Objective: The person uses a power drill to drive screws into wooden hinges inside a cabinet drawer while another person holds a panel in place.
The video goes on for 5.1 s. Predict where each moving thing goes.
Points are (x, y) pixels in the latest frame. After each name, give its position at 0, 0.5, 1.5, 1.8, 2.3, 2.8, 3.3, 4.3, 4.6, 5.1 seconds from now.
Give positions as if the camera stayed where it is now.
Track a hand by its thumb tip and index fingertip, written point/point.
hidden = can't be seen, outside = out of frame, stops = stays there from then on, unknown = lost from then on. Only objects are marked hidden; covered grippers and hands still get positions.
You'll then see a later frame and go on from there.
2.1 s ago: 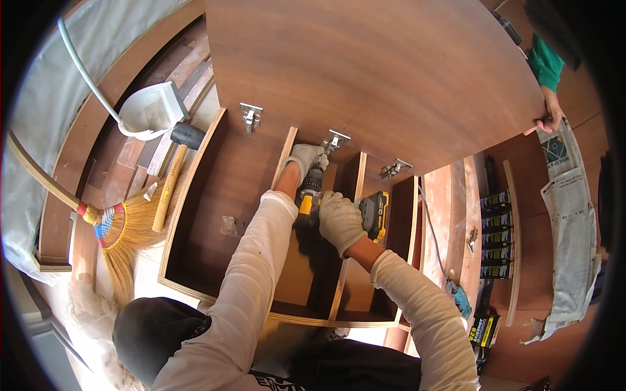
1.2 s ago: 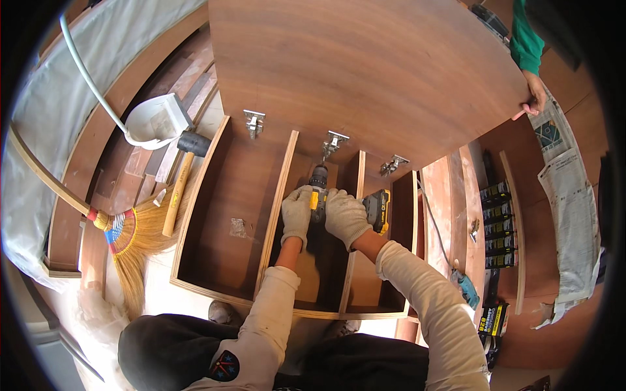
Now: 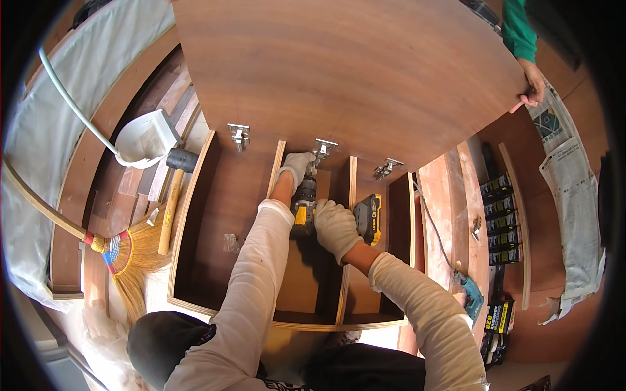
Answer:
left hand: (314, 156)/(315, 159) (311, 156)/(314, 159) (302, 192)/(303, 203) (296, 213)/(298, 208) stops

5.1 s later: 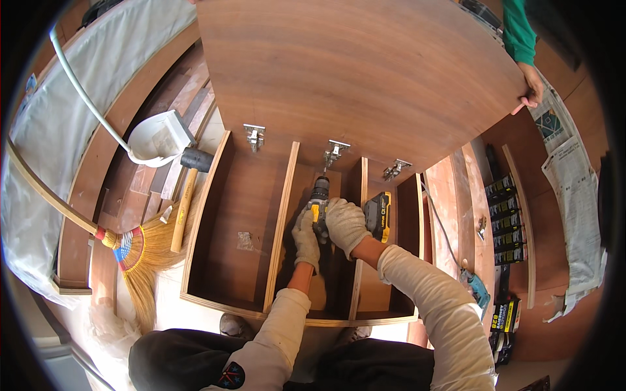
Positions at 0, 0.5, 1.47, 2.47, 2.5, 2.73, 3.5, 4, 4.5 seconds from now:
left hand: (309, 211)/(314, 208) (309, 211)/(314, 208) (308, 211)/(315, 207) (309, 211)/(315, 206) (309, 211)/(315, 206) (309, 211)/(315, 205) (309, 210)/(316, 207) (308, 209)/(313, 205) (313, 160)/(316, 164)

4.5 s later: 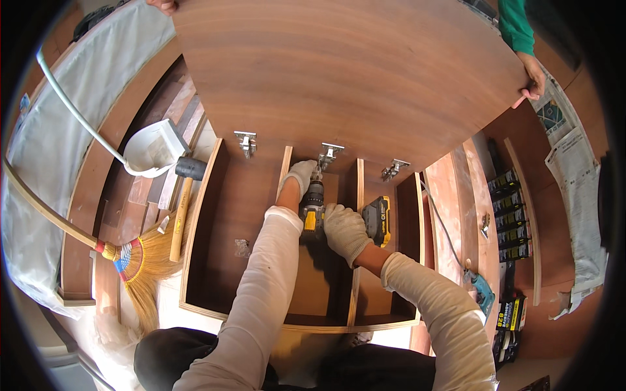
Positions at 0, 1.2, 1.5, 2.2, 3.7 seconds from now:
left hand: (302, 160)/(305, 164) (311, 158)/(312, 159) (310, 156)/(313, 158) (310, 156)/(312, 157) (304, 212)/(305, 212)

